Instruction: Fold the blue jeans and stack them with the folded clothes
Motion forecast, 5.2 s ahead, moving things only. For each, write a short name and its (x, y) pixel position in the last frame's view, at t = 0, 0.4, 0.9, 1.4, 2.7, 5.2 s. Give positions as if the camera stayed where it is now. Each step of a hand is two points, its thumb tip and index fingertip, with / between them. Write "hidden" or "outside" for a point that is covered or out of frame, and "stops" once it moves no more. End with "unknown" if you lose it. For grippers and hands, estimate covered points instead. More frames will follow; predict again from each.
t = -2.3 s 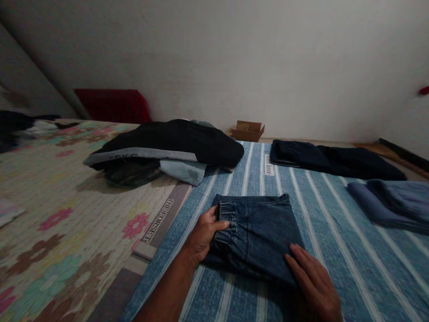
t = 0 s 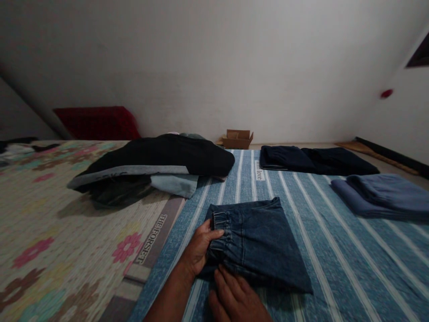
left hand: (226, 231)/(228, 217) (227, 231)/(227, 217) (226, 231)/(227, 217) (226, 232)/(227, 219) (227, 231)/(228, 219) (225, 226)/(222, 211)
right hand: (212, 303)/(211, 295) (221, 302)/(215, 295) (217, 302)/(212, 292) (218, 307)/(212, 290) (227, 292)/(216, 276) (254, 288)/(255, 269)

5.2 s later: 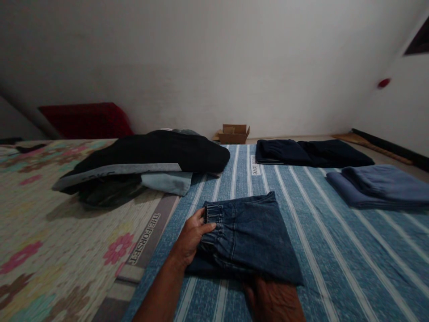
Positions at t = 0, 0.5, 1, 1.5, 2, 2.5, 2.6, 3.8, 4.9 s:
left hand: (218, 224)/(216, 208) (218, 226)/(218, 210) (218, 226)/(219, 209) (218, 225)/(219, 209) (218, 217)/(208, 206) (218, 219)/(209, 206) (217, 219)/(208, 206) (258, 221)/(264, 216) (283, 252)/(272, 217)

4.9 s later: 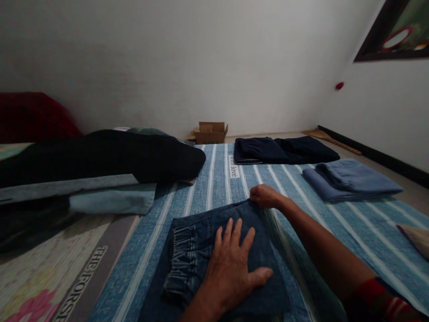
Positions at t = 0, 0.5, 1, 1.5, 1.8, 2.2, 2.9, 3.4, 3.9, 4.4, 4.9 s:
left hand: (269, 274)/(254, 230) (270, 271)/(255, 230) (270, 269)/(254, 231) (269, 267)/(251, 228) (267, 270)/(251, 221) (258, 269)/(248, 223) (222, 236)/(228, 229) (216, 250)/(208, 229) (248, 204)/(243, 203) (246, 203)/(248, 208) (247, 201)/(248, 204)
right hand: (253, 198)/(254, 202) (254, 200)/(251, 200) (243, 215)/(242, 217) (240, 218)/(239, 217) (230, 217)/(238, 214) unknown

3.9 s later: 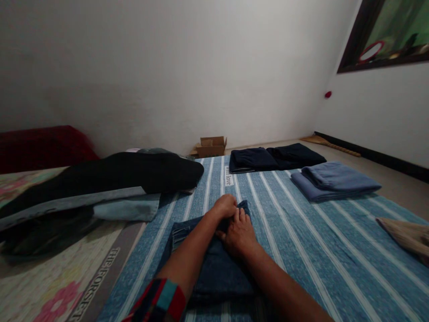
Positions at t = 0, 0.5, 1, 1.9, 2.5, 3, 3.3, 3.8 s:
left hand: (239, 208)/(236, 208) (238, 208)/(241, 212) (239, 206)/(240, 209) (239, 206)/(243, 203) stops
right hand: (217, 231)/(231, 211) (218, 233)/(232, 210) (222, 232)/(231, 211) (223, 230)/(230, 220) stops

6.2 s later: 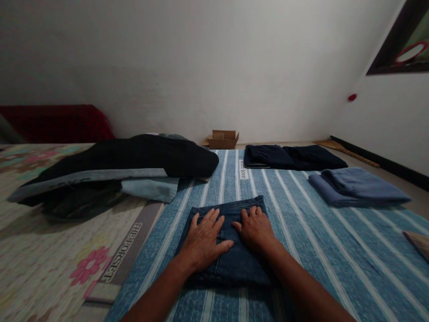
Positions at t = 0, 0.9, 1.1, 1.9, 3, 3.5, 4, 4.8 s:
right hand: (234, 222)/(245, 214) (224, 257)/(235, 230) stops

